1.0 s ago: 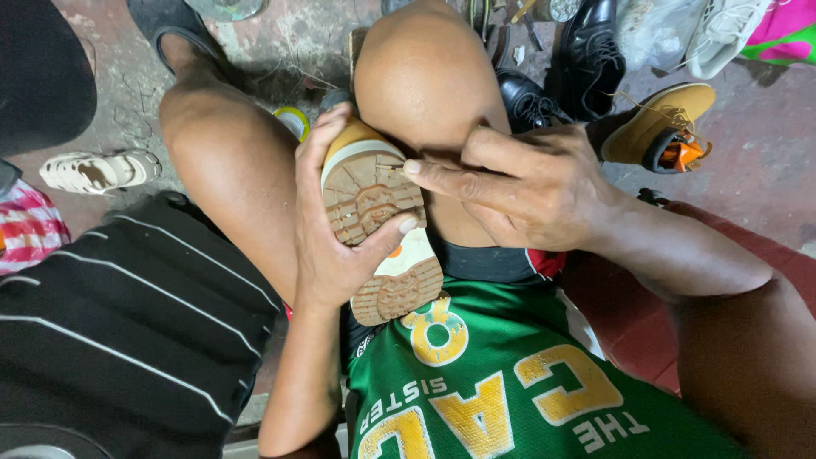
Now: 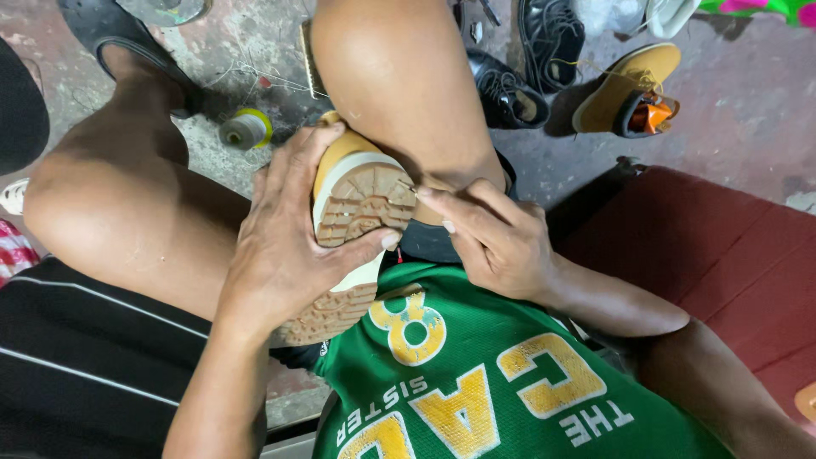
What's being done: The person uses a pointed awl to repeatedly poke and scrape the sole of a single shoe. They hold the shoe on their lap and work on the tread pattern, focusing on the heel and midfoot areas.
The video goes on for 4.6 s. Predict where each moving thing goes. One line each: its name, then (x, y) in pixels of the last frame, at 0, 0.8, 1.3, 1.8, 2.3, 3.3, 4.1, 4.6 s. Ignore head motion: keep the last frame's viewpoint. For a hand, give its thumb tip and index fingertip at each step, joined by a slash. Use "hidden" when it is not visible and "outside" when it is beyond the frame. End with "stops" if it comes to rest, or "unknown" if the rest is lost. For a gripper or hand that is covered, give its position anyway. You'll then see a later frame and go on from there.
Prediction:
tan work boot with brown treaded sole: (347, 236) (350, 243) (350, 243) (348, 241) (350, 240) (349, 239) (351, 238) (351, 255)
pointed metal awl: (416, 190) (401, 188) (394, 185) (389, 183) (384, 179) (373, 171) (392, 165) (404, 193)
left hand: (393, 245)/(332, 121) (388, 245)/(326, 131) (394, 247)/(319, 133) (395, 247)/(317, 133) (395, 245)/(317, 131) (395, 243)/(311, 129) (393, 232)/(327, 129) (397, 253)/(354, 147)
right hand: (453, 216)/(428, 190) (451, 210)/(416, 185) (443, 201)/(409, 182) (444, 197)/(405, 179) (437, 190)/(396, 175) (440, 180)/(381, 171) (451, 170)/(403, 165) (445, 211)/(414, 185)

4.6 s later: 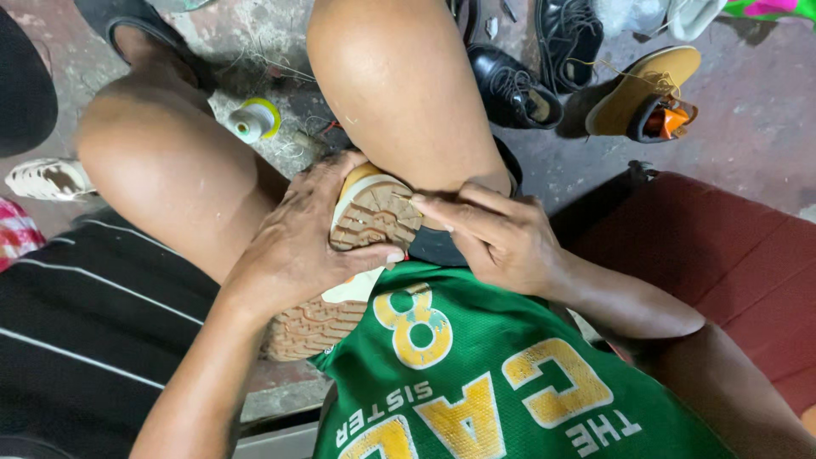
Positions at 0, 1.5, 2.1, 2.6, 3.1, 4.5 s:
pointed metal awl: (409, 199) (405, 196) (406, 199) (405, 197) (405, 199) (392, 192)
right hand: (450, 219)/(420, 192) (452, 207)/(418, 192) (453, 215)/(420, 194) (460, 224)/(423, 192) (456, 223)/(419, 194) (430, 217)/(402, 193)

